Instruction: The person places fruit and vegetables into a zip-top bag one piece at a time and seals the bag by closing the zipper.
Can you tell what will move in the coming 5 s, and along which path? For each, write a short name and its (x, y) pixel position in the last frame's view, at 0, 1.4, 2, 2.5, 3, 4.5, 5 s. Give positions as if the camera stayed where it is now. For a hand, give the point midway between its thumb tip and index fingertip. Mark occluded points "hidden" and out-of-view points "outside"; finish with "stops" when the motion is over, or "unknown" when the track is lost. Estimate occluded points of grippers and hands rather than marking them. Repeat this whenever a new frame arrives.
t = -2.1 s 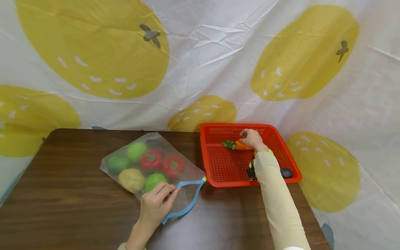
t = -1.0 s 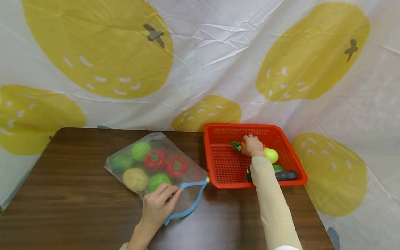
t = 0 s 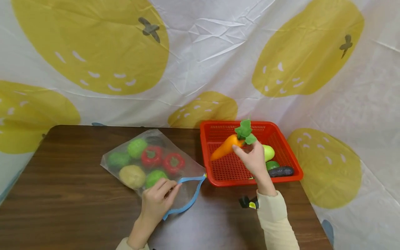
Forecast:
orange carrot with green leaves: (229, 145) (149, 189) (142, 188) (136, 187) stops
yellow-green pear: (267, 153) (267, 153) (267, 153) (267, 153) (267, 153) (260, 156) (260, 156)
right hand: (229, 140) (167, 190) unknown

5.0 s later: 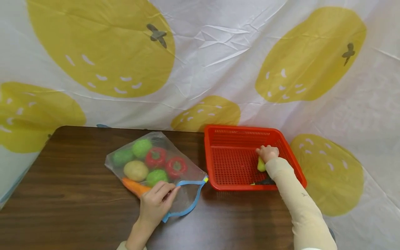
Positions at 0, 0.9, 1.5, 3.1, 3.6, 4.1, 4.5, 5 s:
yellow-green pear: (262, 160) (237, 154) (194, 203) (179, 176) stops
dark purple eggplant: (266, 182) (266, 182) (266, 182) (266, 182) (266, 182) (266, 182) (266, 182) (280, 182)
right hand: (255, 154) (232, 152) (193, 193) (184, 182) (183, 186) (233, 168) (264, 163) (271, 174)

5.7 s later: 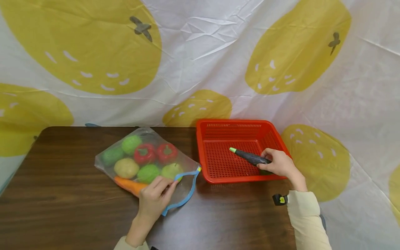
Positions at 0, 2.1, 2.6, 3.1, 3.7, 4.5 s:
dark purple eggplant: (252, 159) (143, 159) (141, 164) (139, 169) stops
right hand: (252, 161) (148, 162) unknown

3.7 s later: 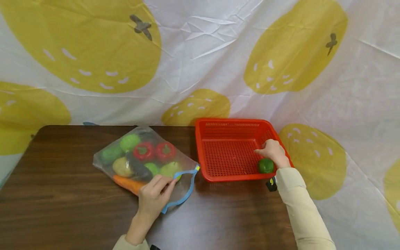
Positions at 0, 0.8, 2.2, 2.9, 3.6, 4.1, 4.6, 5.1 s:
dark green lime: (266, 165) (266, 167) (205, 180) (179, 184) (162, 166) (159, 160) (158, 158) (159, 162)
left hand: (174, 177) (173, 177) (174, 178) (174, 178) (173, 178) (173, 179) (171, 178) (165, 177)
right hand: (252, 151) (255, 162) (203, 174) (175, 181) (165, 162) (161, 157) (163, 158) (164, 179)

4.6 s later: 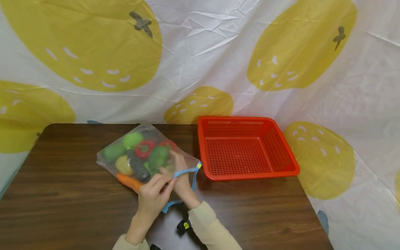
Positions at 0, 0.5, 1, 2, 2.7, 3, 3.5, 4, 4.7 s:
clear zip-top bag with blue zipper: (150, 162) (149, 162) (148, 162) (146, 160) (145, 160) (146, 163) (145, 163) (147, 158) (152, 151)
orange carrot with green leaves: (133, 183) (133, 183) (133, 183) (133, 183) (108, 173) (114, 175) (126, 178) (116, 175) (117, 171)
yellow-green pear: (171, 167) (171, 167) (171, 167) (165, 179) (160, 179) (157, 175) (153, 164) (148, 157) (160, 153)
dark green lime: (159, 157) (160, 160) (160, 160) (156, 164) (151, 164) (146, 160) (138, 152) (137, 148) (150, 143)
left hand: (173, 176) (166, 175) (164, 172) (154, 161) (148, 160) (140, 156) (121, 173) (110, 174) (95, 147)
right hand: (165, 157) (165, 177) (181, 182) (184, 165) (182, 162) (183, 156) (182, 143) (187, 137) (201, 127)

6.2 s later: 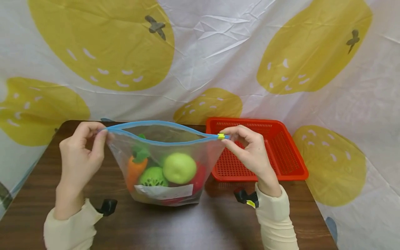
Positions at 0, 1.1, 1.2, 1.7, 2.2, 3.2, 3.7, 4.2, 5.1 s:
clear zip-top bag with blue zipper: (166, 164) (167, 174) (167, 174) (168, 176) (172, 175) (173, 165) (175, 163) stops
orange carrot with green leaves: (135, 170) hidden hidden hidden hidden (141, 171) (144, 165) (147, 163) (148, 164)
yellow-green pear: (179, 168) (191, 180) (190, 180) (186, 179) (182, 177) (182, 165) (185, 163) (188, 164) (187, 160)
left hand: (109, 129) (211, 136) (212, 137) (209, 136) (198, 138) (164, 134) (144, 132) (130, 131) (143, 152)
right hand: (218, 138) (213, 139) (213, 139) (211, 137) (212, 134) (220, 129) (224, 130) (227, 131) (225, 128)

